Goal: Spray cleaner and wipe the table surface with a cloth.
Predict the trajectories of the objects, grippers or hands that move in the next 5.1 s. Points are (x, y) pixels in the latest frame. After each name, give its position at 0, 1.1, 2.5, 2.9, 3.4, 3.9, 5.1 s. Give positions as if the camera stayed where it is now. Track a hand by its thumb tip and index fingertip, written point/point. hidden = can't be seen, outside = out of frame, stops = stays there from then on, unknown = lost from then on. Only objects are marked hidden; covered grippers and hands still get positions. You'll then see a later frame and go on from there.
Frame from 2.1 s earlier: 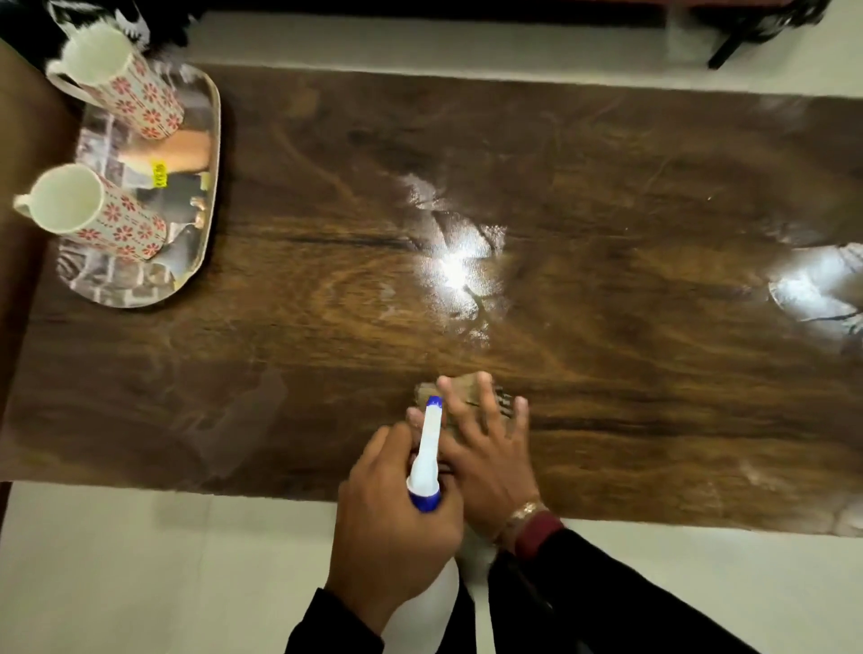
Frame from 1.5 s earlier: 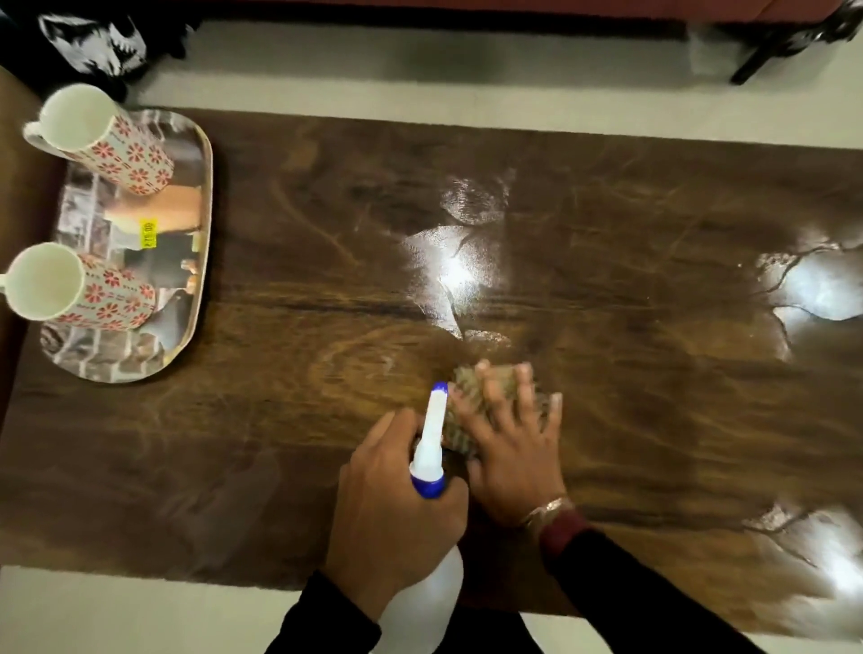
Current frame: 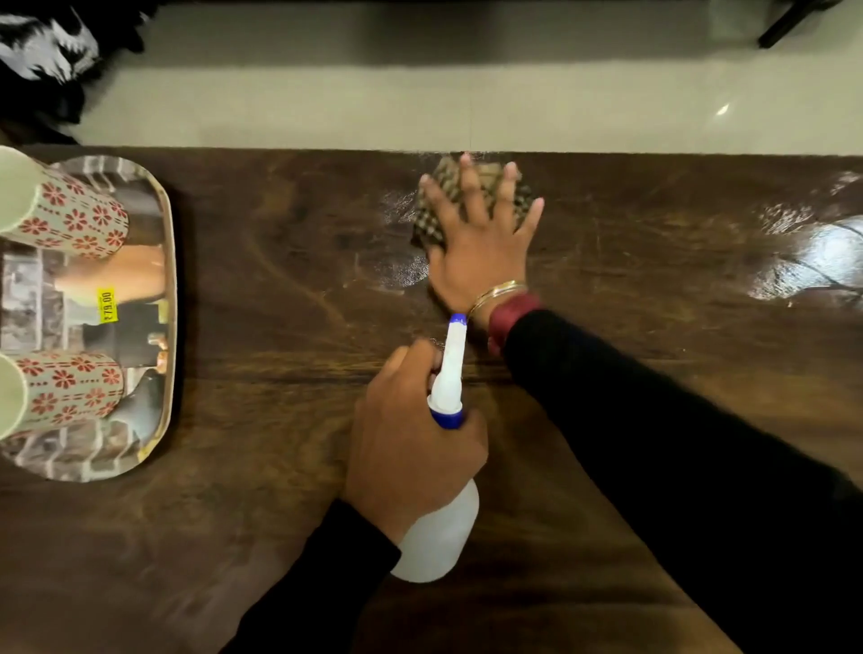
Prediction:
white spray bottle with blue nozzle: (442, 445) (370, 468) (281, 552) (291, 634) outside outside outside
checkered cloth: (472, 202) (395, 229) (417, 246) (386, 344) (409, 416) (449, 533) (366, 518)
left hand: (484, 407)/(452, 372) (403, 427)/(372, 398) (313, 507)/(281, 490) (327, 587)/(288, 563) outside/(288, 637) outside outside
right hand: (432, 251)/(434, 179) (366, 279)/(354, 210) (379, 281)/(379, 216) (372, 387)/(343, 321) (388, 460)/(361, 394) (418, 575)/(401, 503) (314, 555)/(324, 485)

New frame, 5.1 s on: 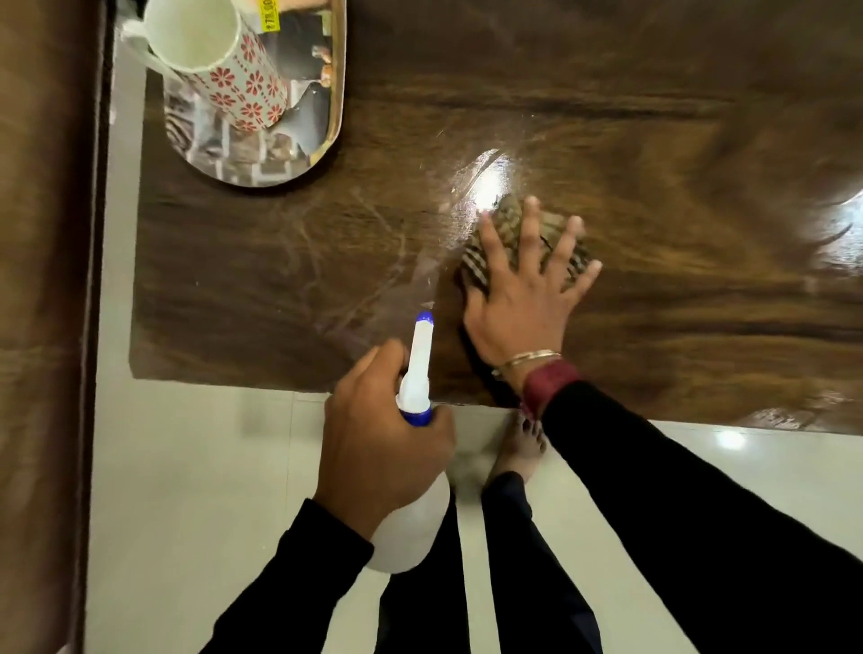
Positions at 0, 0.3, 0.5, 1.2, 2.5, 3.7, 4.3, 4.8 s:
white spray bottle with blue nozzle: (414, 438) (387, 435) (354, 429) (289, 355) (111, 400) (270, 317) (365, 174) (396, 123)
checkered cloth: (526, 247) (463, 344) (478, 247) (362, 241) (204, 222) (408, 128) outside outside
left hand: (432, 404)/(410, 390) (411, 398)/(398, 379) (382, 393)/(357, 362) (313, 310)/(297, 288) (137, 347)/(99, 318) (311, 282)/(253, 247) (379, 140)/(354, 129) (415, 92)/(389, 80)
right hand: (466, 290)/(484, 215) (427, 389)/(412, 324) (424, 287)/(442, 210) (315, 279)/(315, 221) (171, 276)/(162, 195) (374, 175)/(363, 100) outside (380, 2)/outside

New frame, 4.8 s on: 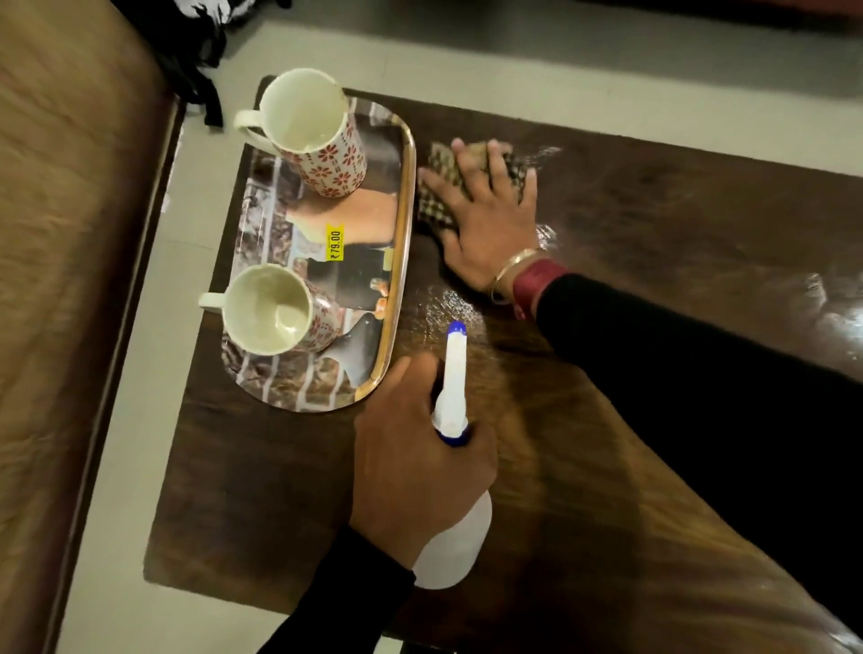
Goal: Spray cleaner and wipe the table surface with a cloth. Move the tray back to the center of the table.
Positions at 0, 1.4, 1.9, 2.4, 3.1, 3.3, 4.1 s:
white spray bottle with blue nozzle: (453, 452) hidden hidden (257, 580) stops
checkered cloth: (472, 183) (438, 483) (433, 487) (436, 503) stops
printed serving tray: (320, 253) (320, 253) (320, 253) (320, 253) (330, 248) (343, 254) (683, 400)
right hand: (443, 231)/(431, 170) (367, 520)/(395, 451) (362, 533)/(406, 452) (452, 362)/(485, 314) (380, 115)/(387, 114) (405, 120)/(412, 124) outside/(861, 487)

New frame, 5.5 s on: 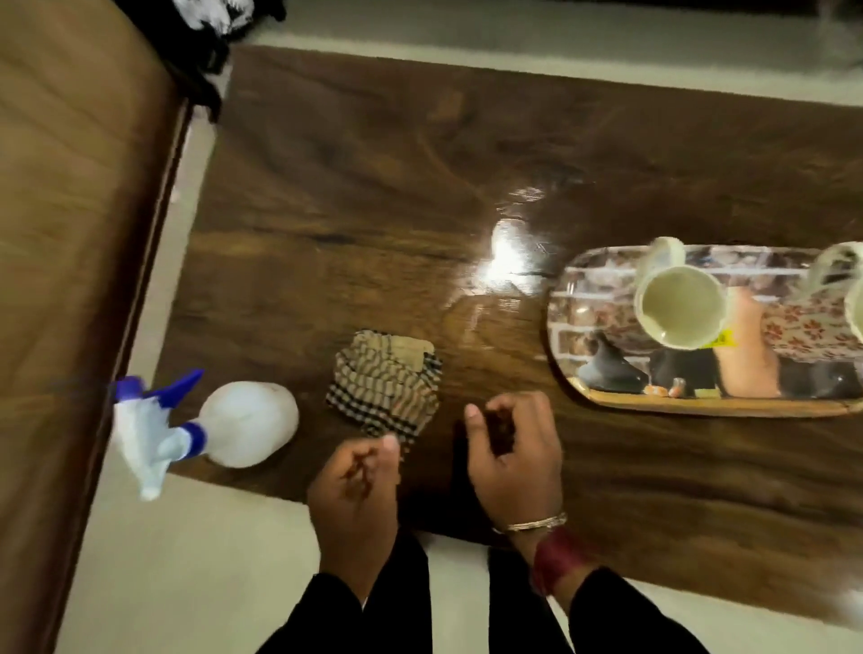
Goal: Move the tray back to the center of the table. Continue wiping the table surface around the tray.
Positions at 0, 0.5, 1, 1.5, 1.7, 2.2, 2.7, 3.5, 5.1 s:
white spray bottle with blue nozzle: (218, 430) (218, 430) (227, 403) (253, 413) (244, 420) (233, 423) (235, 381) (259, 301) (229, 369)
checkered cloth: (386, 386) (379, 370) (383, 344) (321, 321) (339, 209) (288, 202) (315, 152) (274, 106) (383, 280)
left hand: (389, 434)/(393, 456) (233, 497)/(153, 357) (219, 372)/(199, 339) (253, 364)/(236, 356) (243, 363)/(220, 348) (230, 353)/(215, 348) (223, 313)/(219, 308) (253, 217)/(250, 223) (244, 309)/(216, 280)
right hand: (478, 407)/(493, 410) (325, 393)/(371, 328) (337, 360)/(376, 306) (306, 362)/(285, 294) (299, 235)/(320, 181) (259, 240)/(256, 176) (298, 197)/(281, 131) (247, 139)/(245, 75) (361, 325)/(352, 254)

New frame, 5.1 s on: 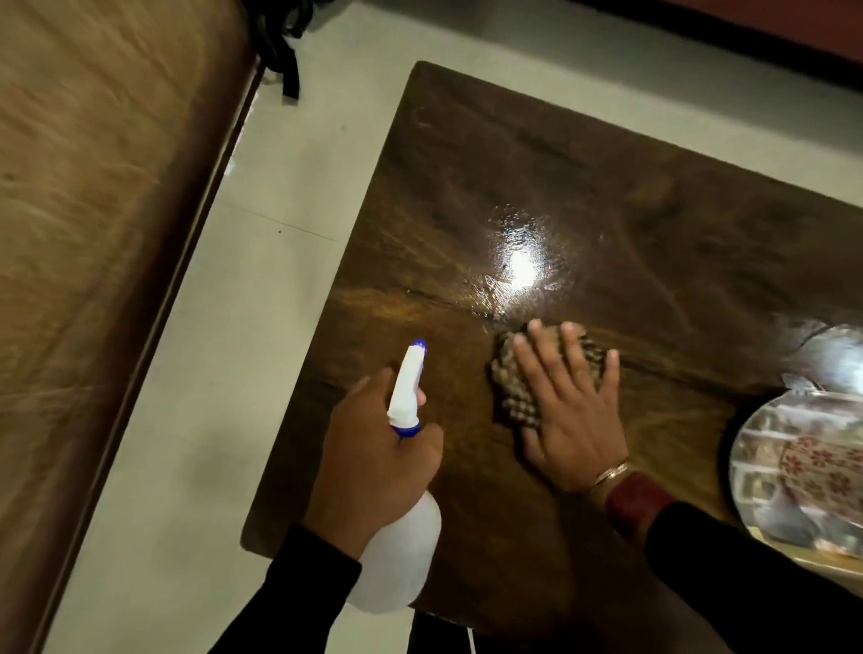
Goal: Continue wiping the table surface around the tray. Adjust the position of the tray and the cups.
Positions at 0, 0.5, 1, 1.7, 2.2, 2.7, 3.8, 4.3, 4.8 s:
white spray bottle with blue nozzle: (402, 479) (353, 474) (356, 520) (342, 500) stops
checkered cloth: (546, 372) (461, 479) (505, 496) (496, 507) stops
printed serving tray: (806, 479) (806, 479) (806, 479) (806, 479) (806, 479) outside (817, 482) (836, 488) (836, 488)
white mug with red flowers: (825, 476) (825, 476) (825, 476) (825, 476) (825, 476) (825, 476) (825, 476) (825, 476) (745, 440)
left hand: (436, 416)/(413, 382) (371, 448)/(333, 400) (380, 488)/(337, 449) (398, 636)/(339, 605) (673, 590)/(635, 585) (762, 446)/(736, 461) (681, 394)/(654, 411) outside/(770, 395) (851, 500)/(820, 418)
right hand: (519, 421)/(520, 339) (423, 534)/(437, 448) (449, 516)/(494, 456) (462, 549)/(539, 471) (770, 589)/(755, 572) outside outside outside outside

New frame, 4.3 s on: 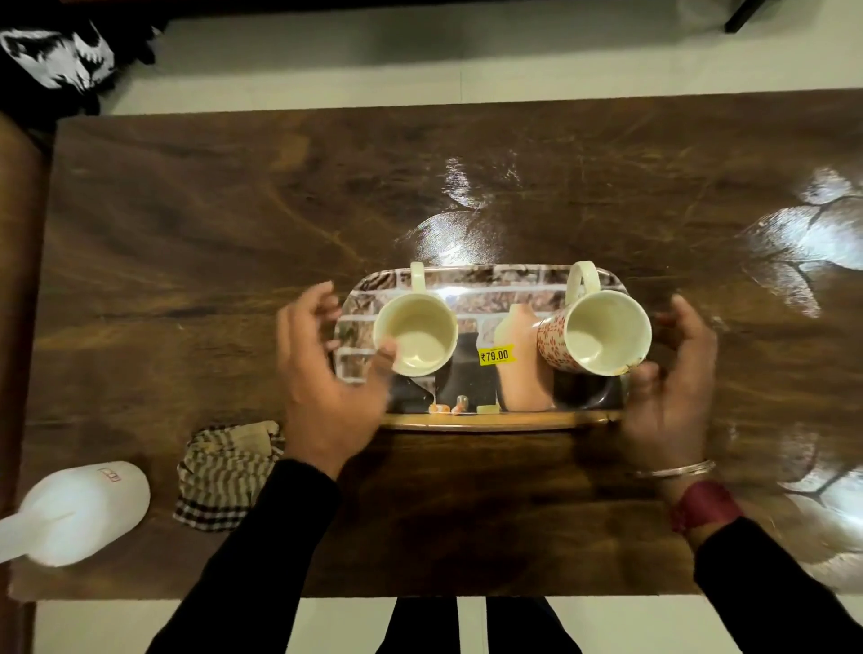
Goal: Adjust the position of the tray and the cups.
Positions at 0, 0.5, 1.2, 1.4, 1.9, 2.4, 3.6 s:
white mug with red flowers: (417, 334) (403, 339) (398, 359) (399, 355) (403, 334) (403, 338) (401, 342)
white mug with red flowers: (595, 334) (599, 353) (599, 338) stops
left hand: (390, 325)/(335, 291) (449, 355)/(383, 295) (445, 379)/(381, 319) (449, 377)/(383, 315) (451, 357)/(390, 292) (455, 357)/(386, 301) (455, 399)/(345, 312)
right hand: (633, 345)/(669, 304) (549, 370)/(639, 334) (552, 349)/(643, 323) (549, 357)/(641, 328) (546, 366)/(637, 332) (544, 369)/(636, 327) (547, 397)/(658, 337)

